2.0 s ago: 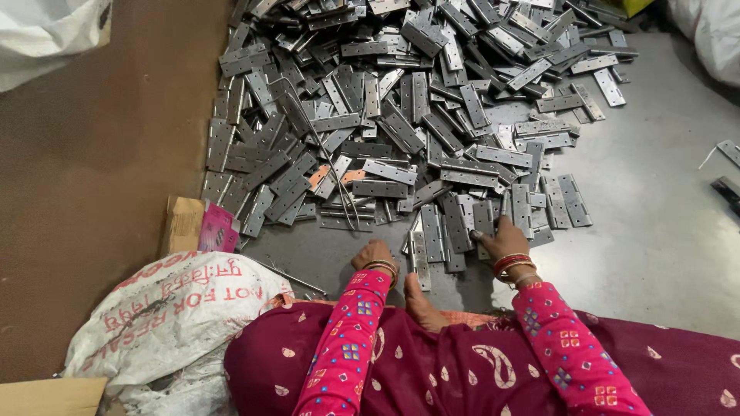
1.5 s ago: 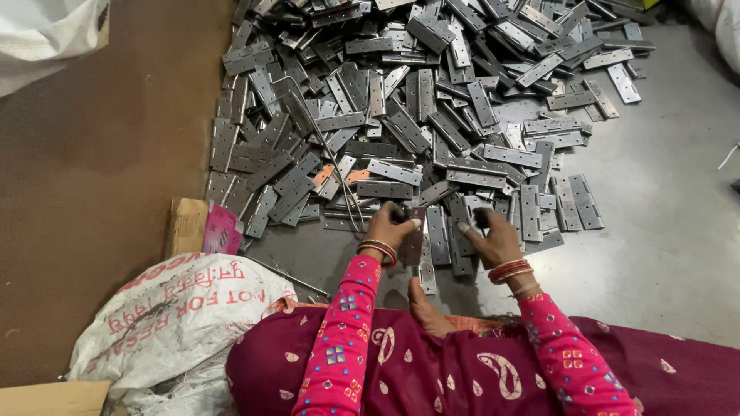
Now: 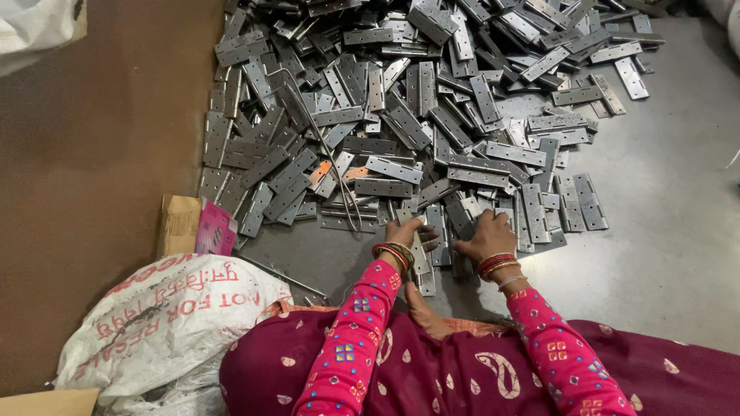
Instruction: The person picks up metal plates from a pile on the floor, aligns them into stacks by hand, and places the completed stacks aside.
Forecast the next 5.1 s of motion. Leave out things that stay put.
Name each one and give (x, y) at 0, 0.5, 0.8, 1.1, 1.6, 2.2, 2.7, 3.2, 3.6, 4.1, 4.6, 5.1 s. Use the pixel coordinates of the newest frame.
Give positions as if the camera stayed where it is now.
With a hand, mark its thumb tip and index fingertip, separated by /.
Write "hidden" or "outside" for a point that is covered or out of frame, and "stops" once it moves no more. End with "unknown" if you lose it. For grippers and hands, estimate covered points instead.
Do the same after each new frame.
stack of metal hinge plates: (416, 245) (420, 242) (424, 249) (411, 237) (414, 240) (432, 245) (435, 248) (448, 231) (445, 226) (429, 243) (616, 194) outside
left hand: (422, 217)/(424, 216) (414, 203)/(423, 211) (421, 215)/(414, 225) (417, 217)/(413, 221) (423, 244)/(396, 224) (431, 250)/(412, 239) (442, 249)/(428, 237) (452, 251)/(448, 210) (448, 238)/(434, 207) (422, 215)/(435, 232) (405, 244)/(388, 231) (411, 250)/(390, 232)
right hand: (455, 245)/(487, 222) (467, 219)/(471, 212) (423, 248)/(427, 235) (490, 245)/(511, 224) (451, 255)/(469, 248) (435, 253)/(452, 243) (442, 251)/(445, 244) (460, 245)/(460, 226) (454, 237)/(455, 230) (427, 262)/(428, 236) (636, 178)/(620, 175) (580, 202)/(589, 206)

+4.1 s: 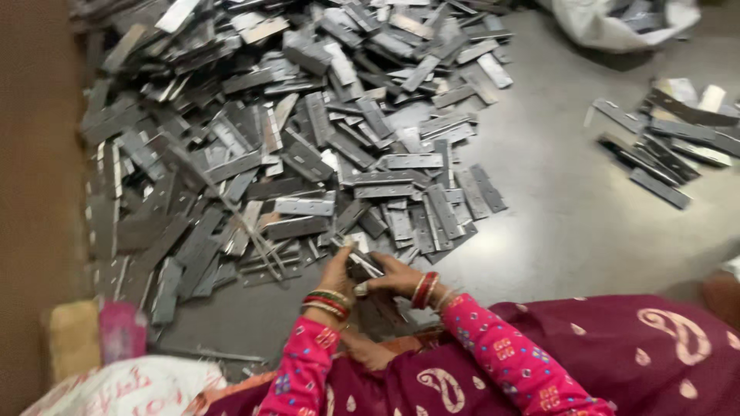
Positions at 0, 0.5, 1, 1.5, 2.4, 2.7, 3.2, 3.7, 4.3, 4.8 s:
stack of metal hinge plates: (364, 266) (508, 176) (694, 123) hidden hidden hidden hidden hidden hidden hidden
thick stack of metal hinge plates: hidden hidden hidden (333, 244) (359, 261) (361, 264) (382, 262) (374, 270) stops
left hand: (350, 241)/(368, 253) (344, 272)/(324, 264) (352, 276)/(326, 264) (336, 235)/(330, 228) (363, 245)/(363, 246) (365, 247)/(366, 248) (375, 242)/(380, 244) (378, 248)/(379, 249) (368, 248)/(376, 250) (369, 250)/(375, 251)
right hand: (365, 287)/(362, 258) (519, 158)/(507, 158) (484, 189)/(494, 190) (440, 225)/(461, 213) (434, 227)/(452, 218) (431, 230)/(446, 215) (425, 241)/(425, 227) (450, 261)/(448, 241) (442, 259)/(439, 234) (431, 269)/(432, 247)

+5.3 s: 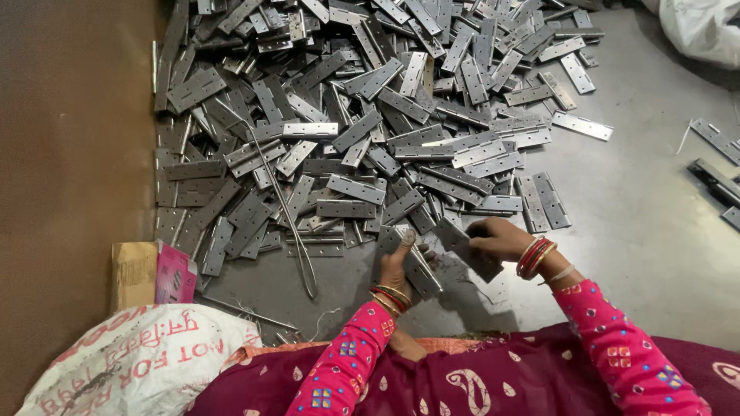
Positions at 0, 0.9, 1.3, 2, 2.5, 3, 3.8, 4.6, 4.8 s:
thick stack of metal hinge plates: (413, 261) (418, 254) (408, 250) (401, 254) (369, 245) (381, 232) (386, 236) (438, 260) (430, 248)
left hand: (411, 237)/(419, 244) (406, 226)/(410, 226) (403, 230)/(409, 227) (394, 232)/(398, 228) (367, 219)/(373, 215) (370, 213)/(376, 209) (377, 215)/(380, 211) (430, 275)/(430, 231) (417, 265)/(418, 228)
right hand: (468, 246)/(465, 243) (440, 221)/(438, 221) (443, 210)/(467, 198) (450, 221)/(472, 210) (473, 223)/(476, 237) (405, 238)/(419, 224) (417, 244)/(418, 234) (449, 269)/(434, 228) (443, 256)/(431, 229)

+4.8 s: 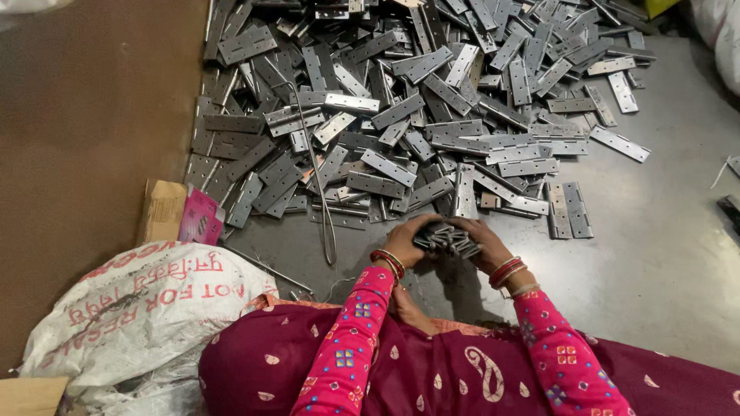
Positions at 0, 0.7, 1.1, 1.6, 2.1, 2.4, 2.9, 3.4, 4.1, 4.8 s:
bent metal wire hook: (314, 168) (314, 168) (314, 168) (314, 168) (314, 168) (314, 168) (314, 168) (314, 168) (317, 154) (351, 167)
thick stack of metal hinge plates: (446, 239) (450, 225) (449, 239) (469, 226) (440, 235) (447, 225) (553, 221) outside hidden hidden
left hand: (432, 253)/(440, 218) (448, 241)/(433, 208) (446, 263)/(443, 217) (449, 249)/(452, 210) (432, 261)/(425, 228) (446, 244)/(432, 228) (493, 258)/(491, 210) (449, 255)/(443, 226) (341, 219)/(322, 213) (367, 176)/(362, 182)
right hand: (457, 250)/(450, 221) (463, 241)/(464, 229) (458, 258)/(458, 224) (472, 252)/(475, 223) (448, 260)/(445, 236) (454, 228)/(444, 215) (584, 214)/(573, 207) (631, 200)/(637, 206) (497, 255)/(508, 242) (409, 200)/(400, 201)

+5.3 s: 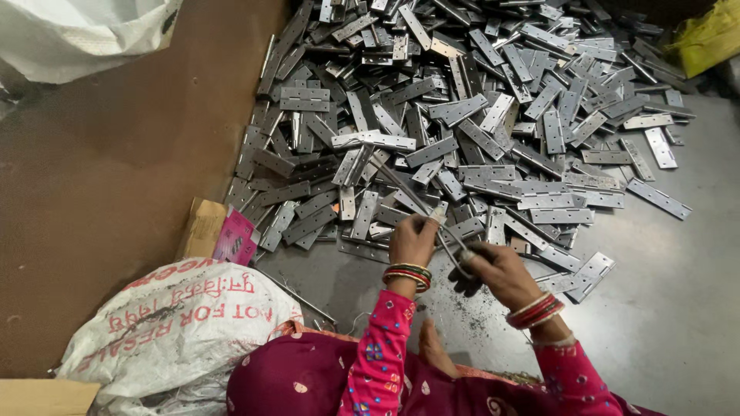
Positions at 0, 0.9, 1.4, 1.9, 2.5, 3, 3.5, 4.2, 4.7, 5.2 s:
bent metal wire hook: (419, 202) (694, 181) (579, 203) (491, 307) (596, 270) (524, 288) (375, 245) stops
bundle of metal hinge plates: hidden hidden hidden hidden hidden hidden hidden (569, 268) (556, 262) (569, 237)
left hand: (436, 221)/(428, 229) (479, 265)/(462, 241) (486, 266)/(469, 239) (472, 266)/(457, 241) (474, 263)/(458, 237) (486, 262)/(475, 250) (419, 238)/(389, 217) (578, 261)/(537, 232) (557, 270)/(538, 249) (560, 256)/(546, 224)
right hand: (464, 258)/(455, 260) (651, 213)/(677, 203) (551, 245)/(579, 234) (482, 388)/(501, 358) (569, 327)/(592, 311) (495, 348)/(519, 316) (590, 282)/(619, 307) (578, 271)/(586, 294) (570, 267)/(565, 270) (584, 255)/(597, 234)

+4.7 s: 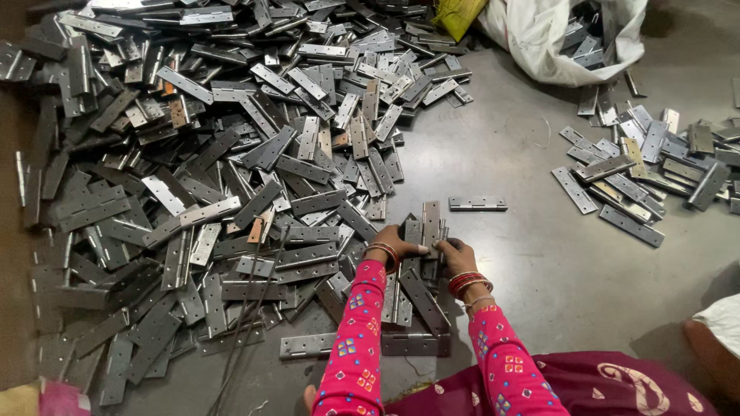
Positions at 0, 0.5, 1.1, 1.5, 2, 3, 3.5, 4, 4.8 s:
bundle of metal hinge plates: (424, 243) (411, 227) (415, 241) (427, 246) (421, 244) (451, 234) (647, 155) hidden hidden
few metal hinge plates: hidden hidden hidden hidden hidden hidden (416, 272) (421, 274) (368, 292)
left hand: (426, 251)/(408, 237) (412, 247)/(391, 222) (403, 253)/(403, 227) (407, 263)/(411, 232) (408, 251)/(410, 221) (435, 225)/(436, 215) (407, 267)/(406, 256) (406, 273)/(408, 263) (367, 307)/(357, 297)
right hand: (437, 241)/(437, 243) (427, 238)/(431, 213) (424, 254)/(419, 231) (424, 261)/(419, 242) (422, 252)/(423, 229) (467, 215)/(453, 213) (482, 200)/(484, 189) (468, 309)/(469, 287) (422, 319)/(425, 290)

